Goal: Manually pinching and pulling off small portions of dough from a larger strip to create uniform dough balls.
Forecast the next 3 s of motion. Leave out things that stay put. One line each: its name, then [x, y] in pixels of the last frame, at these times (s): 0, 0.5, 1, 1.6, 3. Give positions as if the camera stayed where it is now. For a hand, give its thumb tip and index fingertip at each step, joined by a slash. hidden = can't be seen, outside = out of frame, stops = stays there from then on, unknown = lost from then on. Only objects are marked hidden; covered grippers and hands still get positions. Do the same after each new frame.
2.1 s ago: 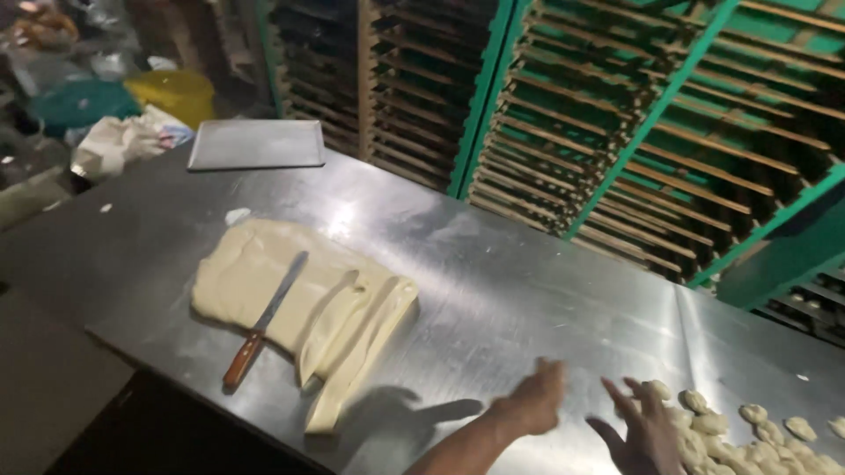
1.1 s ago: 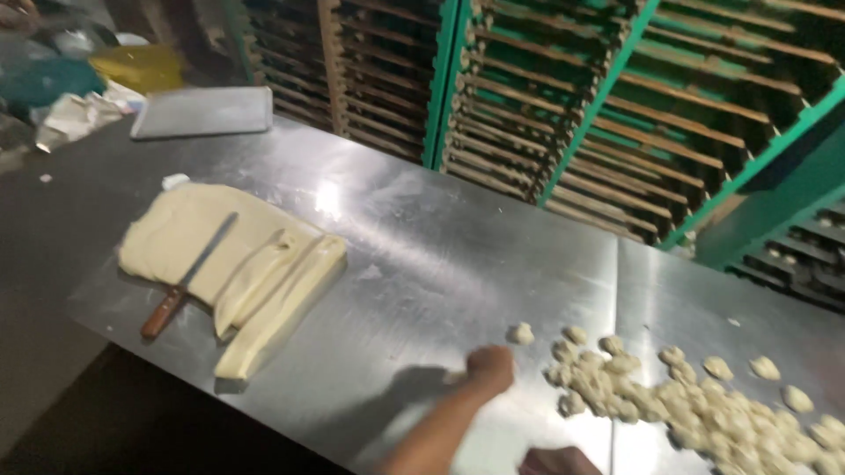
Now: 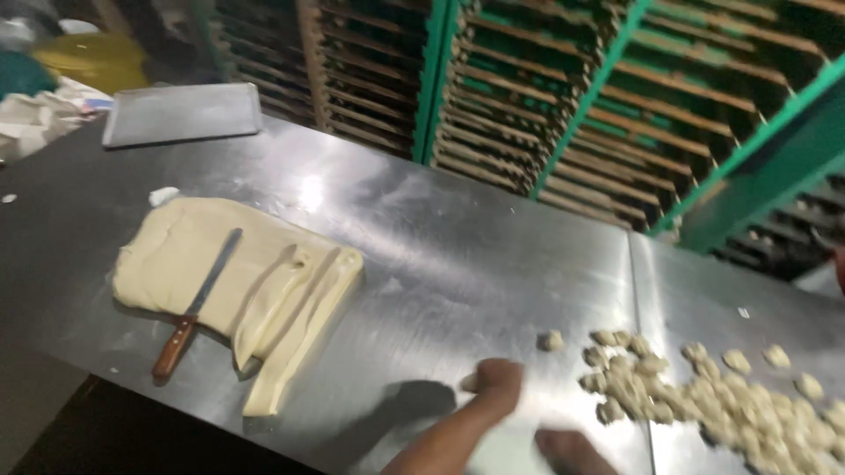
short piece of dough: [470, 383] [552, 378] [617, 401] [500, 377] hidden
left hand: [514, 380]/[512, 379] [550, 393]/[548, 381] [613, 417]/[606, 416] [544, 377]/[542, 377] [276, 392]/[251, 369]
right hand: [567, 377]/[572, 382] [570, 379]/[574, 369] [640, 389]/[632, 381] [605, 437]/[600, 433] [322, 241]/[334, 227]

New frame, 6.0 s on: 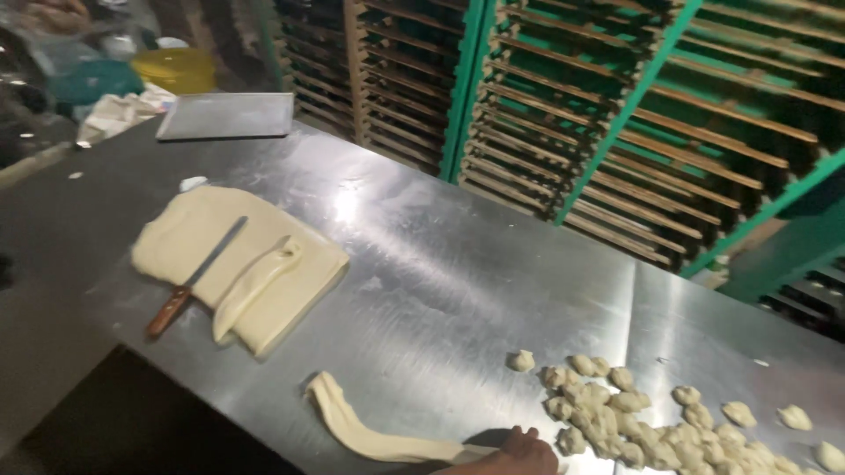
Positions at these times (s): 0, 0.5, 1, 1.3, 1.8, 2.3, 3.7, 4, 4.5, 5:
long dough strip: [403, 449] [420, 450] [437, 441] [424, 426] [412, 434] [447, 432] [454, 422] [388, 384] [446, 428] [433, 429]
left hand: outside/[537, 473] [494, 473]/[488, 451] [396, 374]/[392, 361] [364, 413]/[366, 377] [382, 387]/[373, 341] [341, 431]/[330, 386] [398, 387]/[404, 364] [471, 425]/[468, 418] [595, 452]/[583, 452] [577, 423]/[568, 420]

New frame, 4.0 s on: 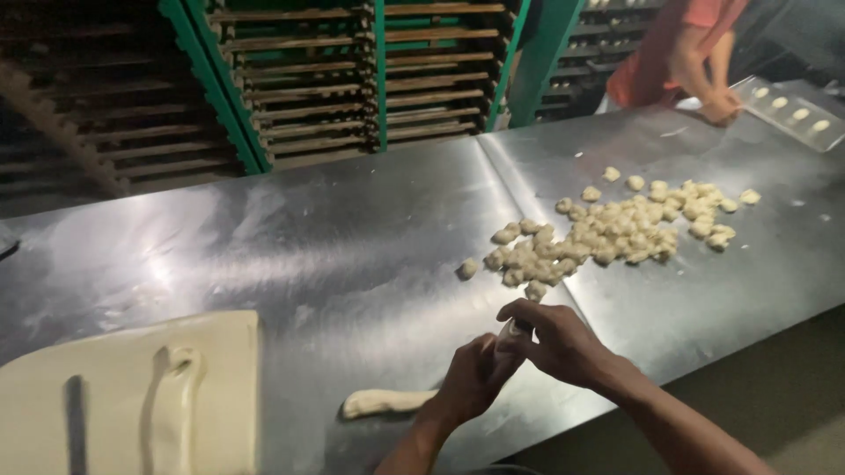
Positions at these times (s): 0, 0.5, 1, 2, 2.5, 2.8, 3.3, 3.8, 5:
long dough strip: [429, 397] [494, 381] [474, 390] [435, 406] [474, 402] [435, 402] [471, 393] [463, 393] [459, 394]
left hand: [518, 361]/[506, 358] [588, 298]/[580, 304] [554, 289]/[547, 292] [518, 321]/[508, 281] [556, 305]/[551, 306] [501, 298]/[500, 302] [544, 294]/[533, 302] [584, 302]/[572, 306] [599, 320]/[593, 321]
right hand: [509, 346]/[502, 321] [584, 272]/[575, 271] [553, 270]/[550, 277] [531, 309]/[524, 303] [548, 272]/[546, 281] [566, 318]/[559, 330] [559, 266]/[552, 258] [575, 273]/[577, 285] [593, 287]/[586, 295]

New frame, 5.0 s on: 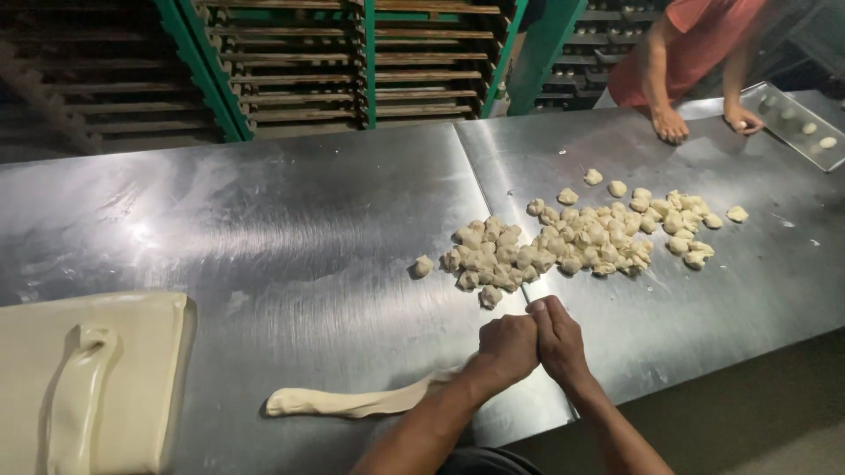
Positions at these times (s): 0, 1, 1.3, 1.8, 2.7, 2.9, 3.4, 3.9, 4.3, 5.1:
long dough strip: [383, 401] [360, 406] [364, 409] [347, 406] [350, 401] [338, 404] [347, 413] [346, 425] [348, 424] [335, 416]
left hand: [539, 340]/[534, 340] [500, 320]/[489, 332] [503, 336]/[499, 336] [464, 341]/[482, 301] [437, 337]/[438, 338] [430, 339]/[424, 341] [417, 365]/[414, 340] [452, 357]/[443, 361] [459, 345]/[457, 344] [422, 346]/[414, 347]
right hand: [538, 304]/[532, 312] [517, 300]/[507, 286] [510, 303]/[507, 310] [489, 351]/[492, 326] [482, 383]/[495, 402] [523, 312]/[520, 296] [531, 274]/[527, 232] [467, 318]/[466, 307] [464, 312]/[464, 322] [429, 311]/[431, 298]

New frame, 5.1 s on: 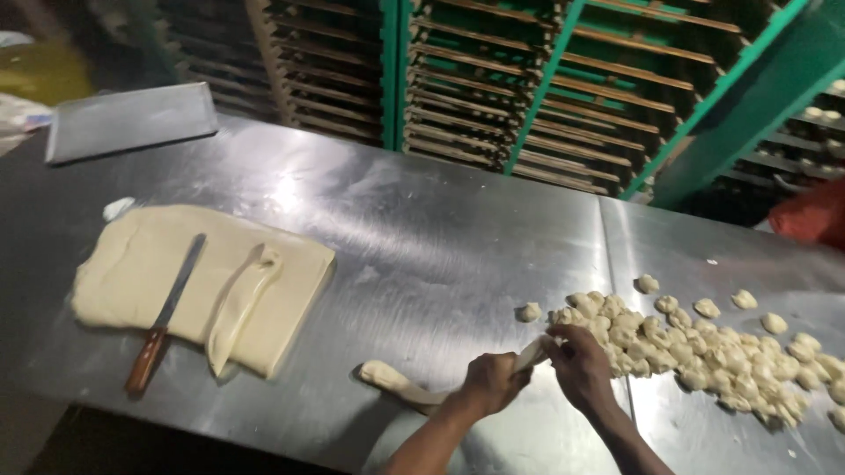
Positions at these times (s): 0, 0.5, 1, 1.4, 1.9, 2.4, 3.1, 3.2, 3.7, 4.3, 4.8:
long dough strip: [429, 398] [418, 388] [401, 376] [420, 354] [491, 379] [462, 372] [430, 365] [433, 362] [486, 399] [605, 406] [565, 406]
left hand: [526, 372]/[516, 371] [513, 361]/[507, 361] [481, 365]/[483, 330] [555, 386]/[543, 383] [514, 348]/[520, 336] [544, 355]/[532, 350] [495, 349]/[507, 311] [531, 358]/[539, 314] [579, 399]/[575, 394] [599, 391]/[618, 363] [598, 417]/[595, 414]
right hand: [546, 342]/[550, 332] [525, 360]/[517, 377] [483, 356]/[484, 345] [564, 336]/[559, 339] [536, 387]/[535, 377] [550, 326]/[545, 320] [529, 348]/[542, 323] [523, 360]/[528, 339] [601, 372]/[593, 383] [611, 407]/[619, 383] [613, 382]/[599, 387]

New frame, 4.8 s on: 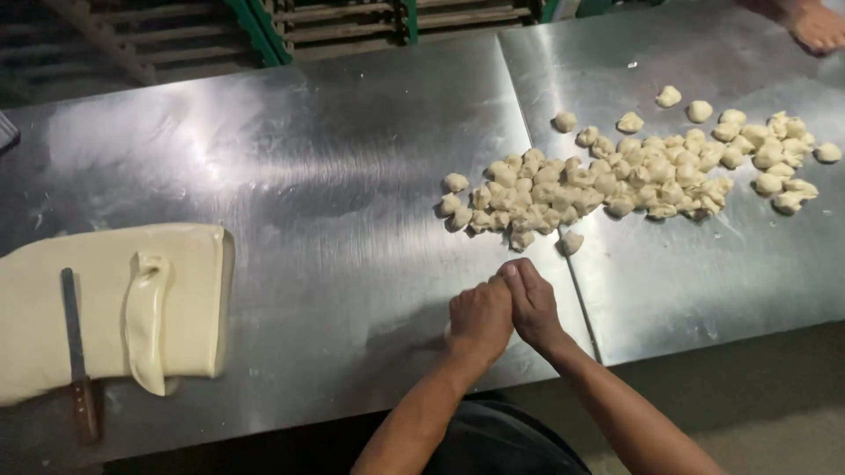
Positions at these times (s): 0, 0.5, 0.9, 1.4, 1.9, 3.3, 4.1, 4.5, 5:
long dough strip: [476, 304] [455, 310] [534, 301] [544, 296] [552, 292] [540, 272] [393, 341] [351, 294] [406, 339]
left hand: [506, 304]/[503, 301] [449, 284]/[454, 251] [535, 312]/[523, 314] [506, 292]/[506, 295] [549, 304]/[544, 301] [555, 290]/[544, 287] [455, 380]/[429, 340] [421, 268]/[393, 232] [411, 370]/[409, 339]
right hand: [505, 270]/[498, 278] [483, 287]/[483, 273] [563, 293]/[565, 286] [517, 343]/[527, 359] [577, 290]/[581, 277] [551, 264]/[541, 263] [532, 298]/[522, 266] [506, 349]/[491, 348] [434, 352]/[424, 318]

